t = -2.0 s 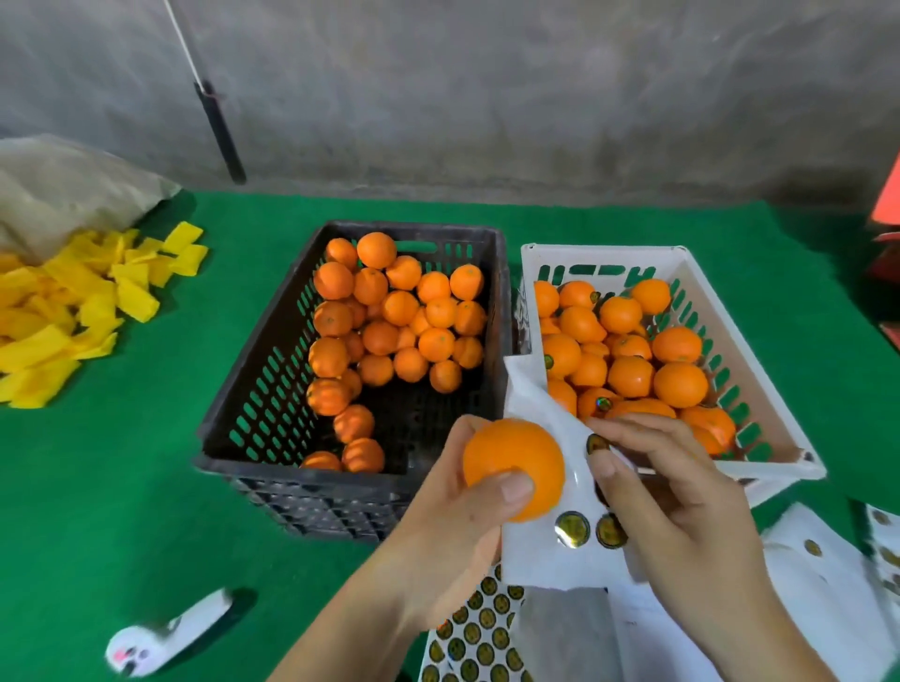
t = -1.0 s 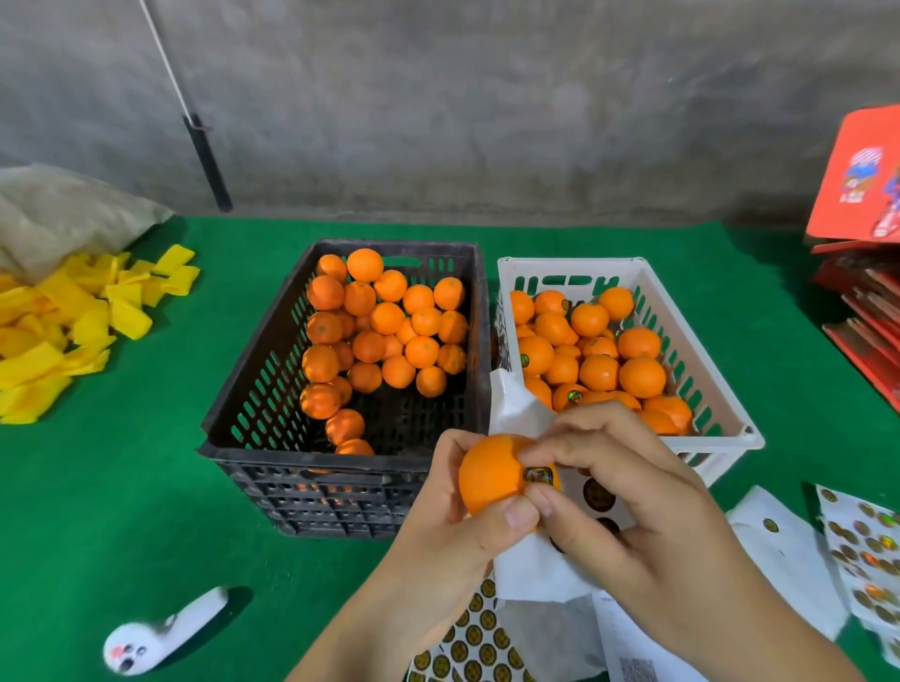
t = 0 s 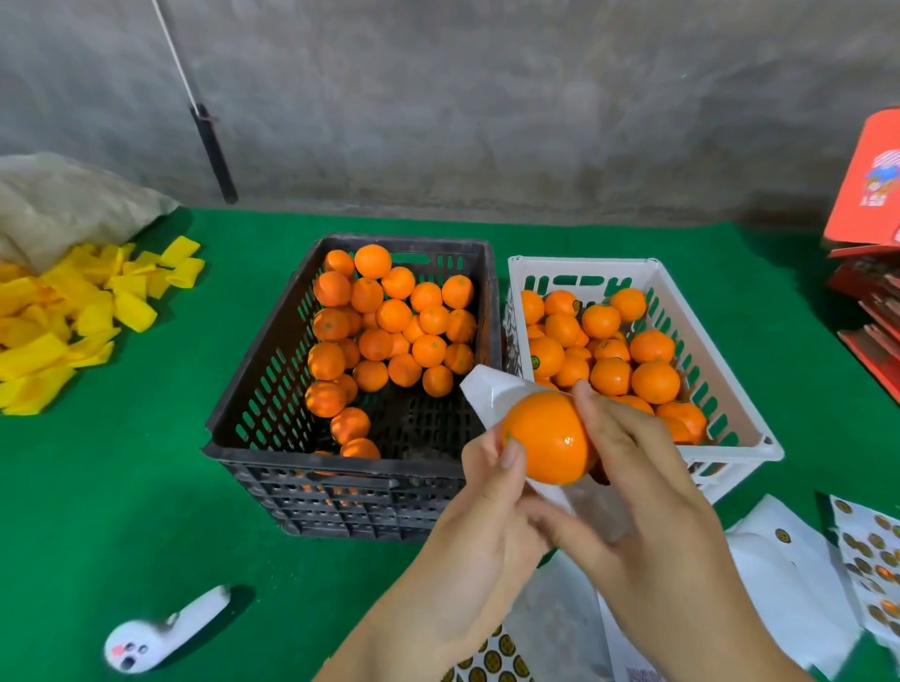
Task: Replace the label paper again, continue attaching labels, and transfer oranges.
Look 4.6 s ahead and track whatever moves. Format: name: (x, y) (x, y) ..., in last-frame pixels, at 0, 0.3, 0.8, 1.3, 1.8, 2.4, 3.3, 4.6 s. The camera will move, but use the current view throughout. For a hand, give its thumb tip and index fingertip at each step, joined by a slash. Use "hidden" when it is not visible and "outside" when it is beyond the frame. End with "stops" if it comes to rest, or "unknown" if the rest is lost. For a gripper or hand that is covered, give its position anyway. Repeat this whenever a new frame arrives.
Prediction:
orange: (548, 437) (638, 362) (710, 417) stops
orange: hidden hidden hidden hidden hidden (397, 396) (450, 476) (500, 483)
white label sheet with few stickers: (527, 443) (546, 434) (460, 365) (494, 377) (526, 377) (530, 383) (536, 487) (537, 537)
left hand: (576, 430)/(554, 432) (524, 441)/(511, 422) (423, 386)/(438, 375) (453, 384)/(473, 384) (362, 479)/(394, 445) (408, 407)/(387, 394) (445, 443)/(504, 421) (500, 491)/(518, 436)
right hand: (524, 497)/(574, 388) (613, 391)/(693, 305) (568, 403)/(556, 391) (541, 379)/(512, 386) (565, 388)/(546, 388) (579, 401)/(554, 391) (616, 451)/(587, 431) (548, 479)/(532, 434)

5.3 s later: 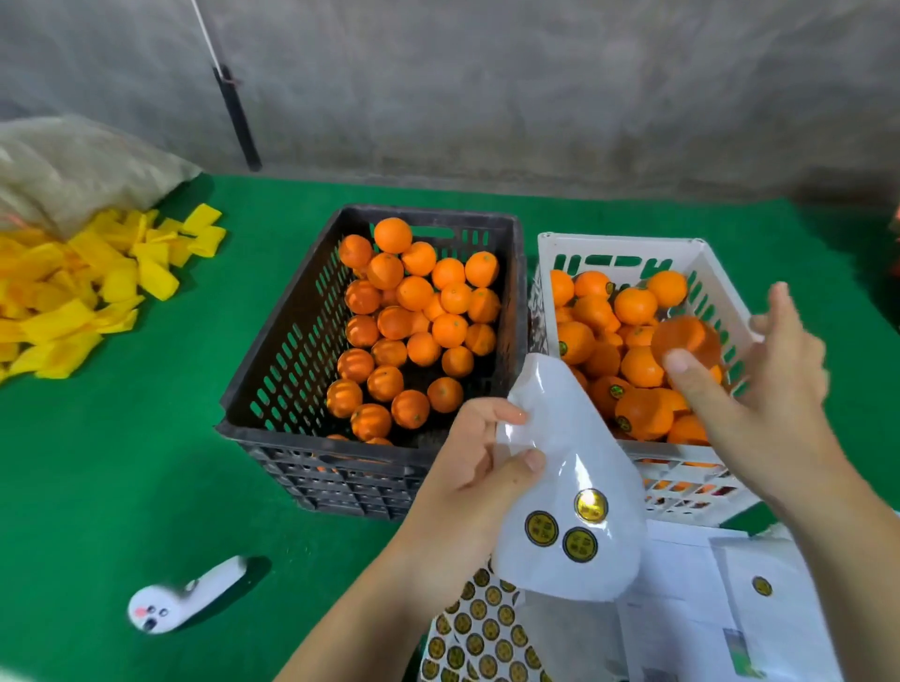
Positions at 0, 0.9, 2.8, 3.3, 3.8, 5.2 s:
orange: (409, 409) (420, 424) (550, 521) (544, 508) (691, 396) (691, 385)
white label sheet with few stickers: (570, 485) (571, 381) (650, 525) (590, 488) (549, 463) (577, 337)
left hand: (540, 460)/(523, 418) (405, 419)/(448, 372) (605, 595)/(572, 498) unknown
right hand: (657, 356)/(739, 297) (622, 415)/(605, 396) (728, 493)/(725, 485) (538, 609)/(577, 458) (685, 456)/(742, 342) (613, 393)/(577, 377)

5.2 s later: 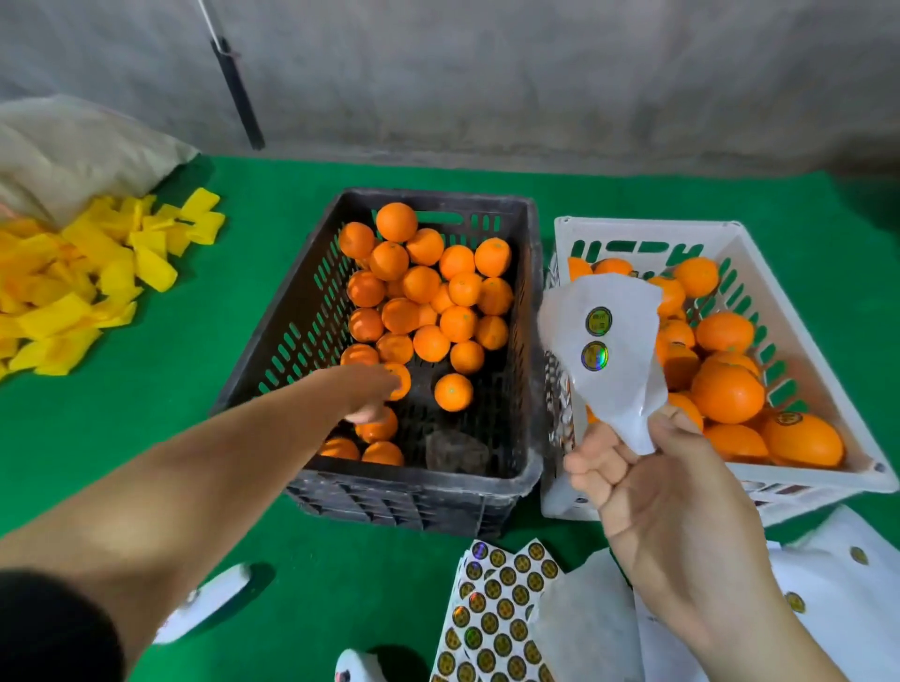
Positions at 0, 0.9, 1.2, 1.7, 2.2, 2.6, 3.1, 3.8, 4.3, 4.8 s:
orange: (375, 423) (389, 437) (387, 408) (478, 442) (539, 490) (565, 588) (564, 573) (548, 479) (691, 340) (672, 421)
white label sheet with few stickers: (607, 352) (618, 409) (613, 400) (599, 415) (582, 444) (592, 495) (626, 530) (587, 449) (531, 447) (582, 383)
left hand: (375, 409)/(391, 378) (400, 435)/(392, 397) (398, 393)/(374, 395) (449, 430)/(529, 424) (527, 525)/(552, 438) (568, 650)/(586, 511) (566, 622)/(578, 513) (550, 524)/(573, 460) (515, 485)/(511, 453) (528, 390)/(530, 361)
right hand: (651, 420)/(607, 398) (688, 476)/(631, 450) (692, 467)/(640, 443) (641, 490)/(593, 461) (714, 589)/(706, 542) (644, 566)/(619, 505) (684, 529)/(664, 550) (549, 578)/(606, 453) (680, 389)/(762, 295) (604, 441)/(586, 453)

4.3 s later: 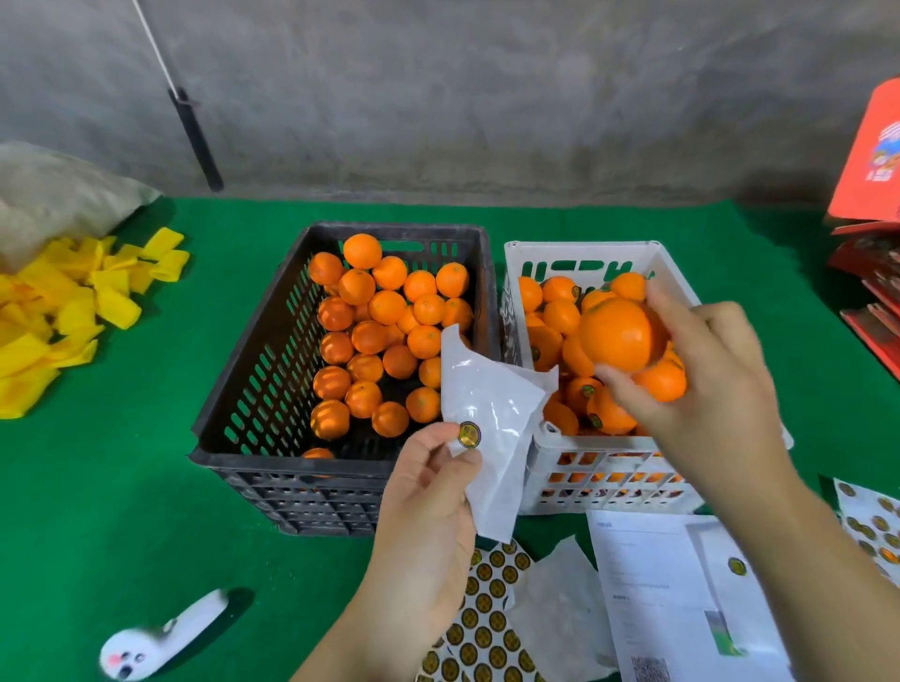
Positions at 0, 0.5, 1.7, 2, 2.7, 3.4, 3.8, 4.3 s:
orange: (619, 335) (614, 408) stops
orange: (390, 419) (390, 419) (495, 491) (504, 501) (551, 555) (547, 495) (632, 354) hidden
white label sheet with few stickers: (489, 425) (527, 367) (544, 380) (575, 420) (587, 507) (595, 435) (569, 454) (747, 513)
left hand: (478, 459)/(473, 431) (485, 380)/(485, 357) (508, 505)/(508, 458) (527, 514)/(515, 466) (588, 578)/(557, 487) (582, 549)/(554, 475) (552, 521)/(546, 464) (695, 588)/(719, 549)
right hand: (602, 364)/(654, 287) (551, 418)/(537, 429) (555, 456)/(542, 449) (603, 502)/(627, 442) (630, 497)/(615, 512) (540, 565)/(570, 454) (624, 402)/(681, 310) (697, 567)/(687, 528)

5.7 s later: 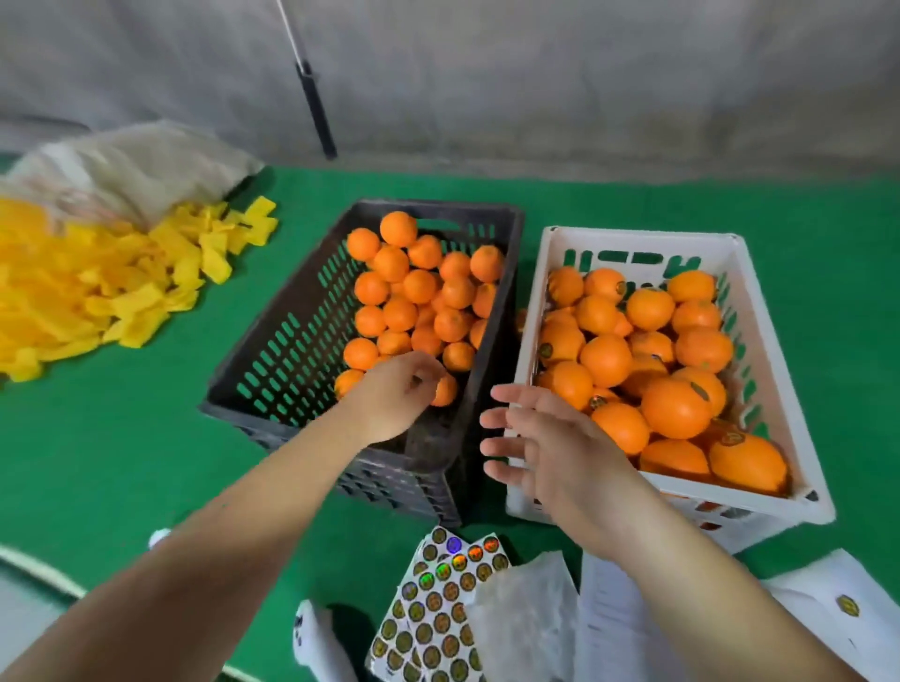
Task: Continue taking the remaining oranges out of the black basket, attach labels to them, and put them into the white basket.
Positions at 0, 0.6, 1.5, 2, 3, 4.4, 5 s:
orange: (442, 389) (443, 394) (494, 622) (427, 629) (397, 613) outside outside
blank translucent backing paper: (526, 619) (530, 608) (536, 594) (530, 581) (504, 568) hidden hidden
full sheet of gold stickers: (447, 607) (447, 607) (447, 607) (447, 607) (447, 607) (557, 618) (519, 625)
left hand: (432, 378)/(446, 375) (433, 405)/(455, 375) (523, 653)/(508, 592) (455, 659)/(438, 601) (415, 607)/(415, 582) (523, 652)/(556, 637) outside/(504, 677)
right hand: (504, 412)/(490, 394) (475, 406)/(466, 390) (506, 639)/(511, 594) (462, 677)/(468, 605) (539, 568)/(528, 556) outside/(559, 652) outside

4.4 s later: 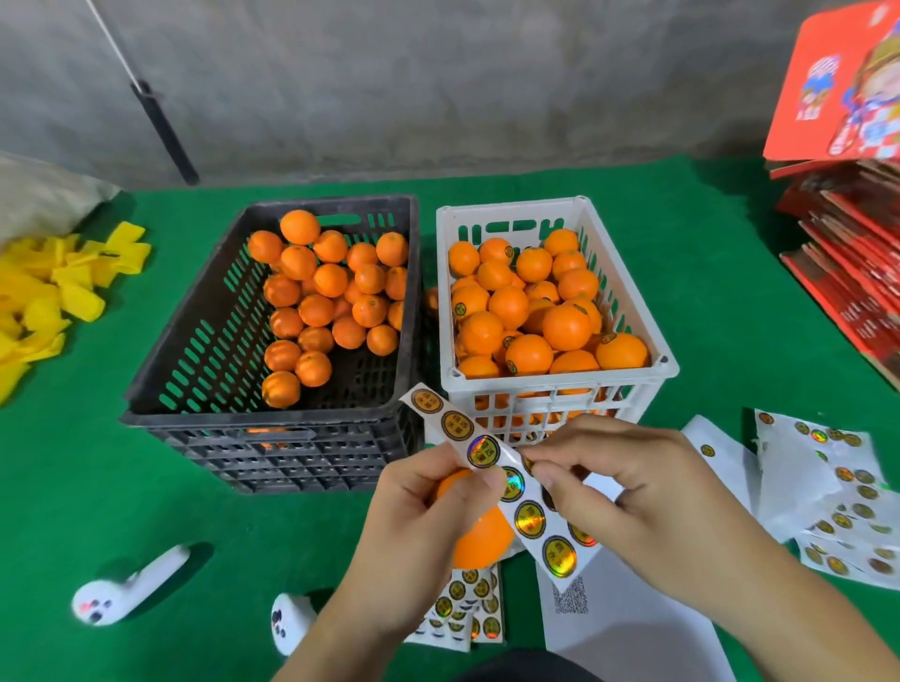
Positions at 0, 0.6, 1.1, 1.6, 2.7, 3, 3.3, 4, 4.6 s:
orange: (474, 523) (434, 549) (395, 553) (415, 571) (431, 471) (490, 424) (523, 293) hidden hidden
full sheet of gold stickers: (513, 485) (496, 491) (502, 513) (510, 497) (472, 407) (436, 381) (436, 380) (469, 376) (498, 388)
left hand: (494, 472)/(515, 463) (470, 506)/(484, 503) (447, 528)/(461, 524) (447, 486)/(467, 486) (402, 430)/(456, 420) (346, 402)/(357, 355) (339, 387)/(356, 334) (332, 362)/(339, 346) (348, 351)/(337, 338)
right hand: (538, 476)/(518, 467) (492, 521)/(479, 506) (494, 522)/(478, 527) (494, 463)/(490, 481) (419, 526)/(436, 434) (477, 460)/(507, 385) (502, 306)/(576, 240) (462, 341)/(461, 324) (489, 351)/(484, 319)

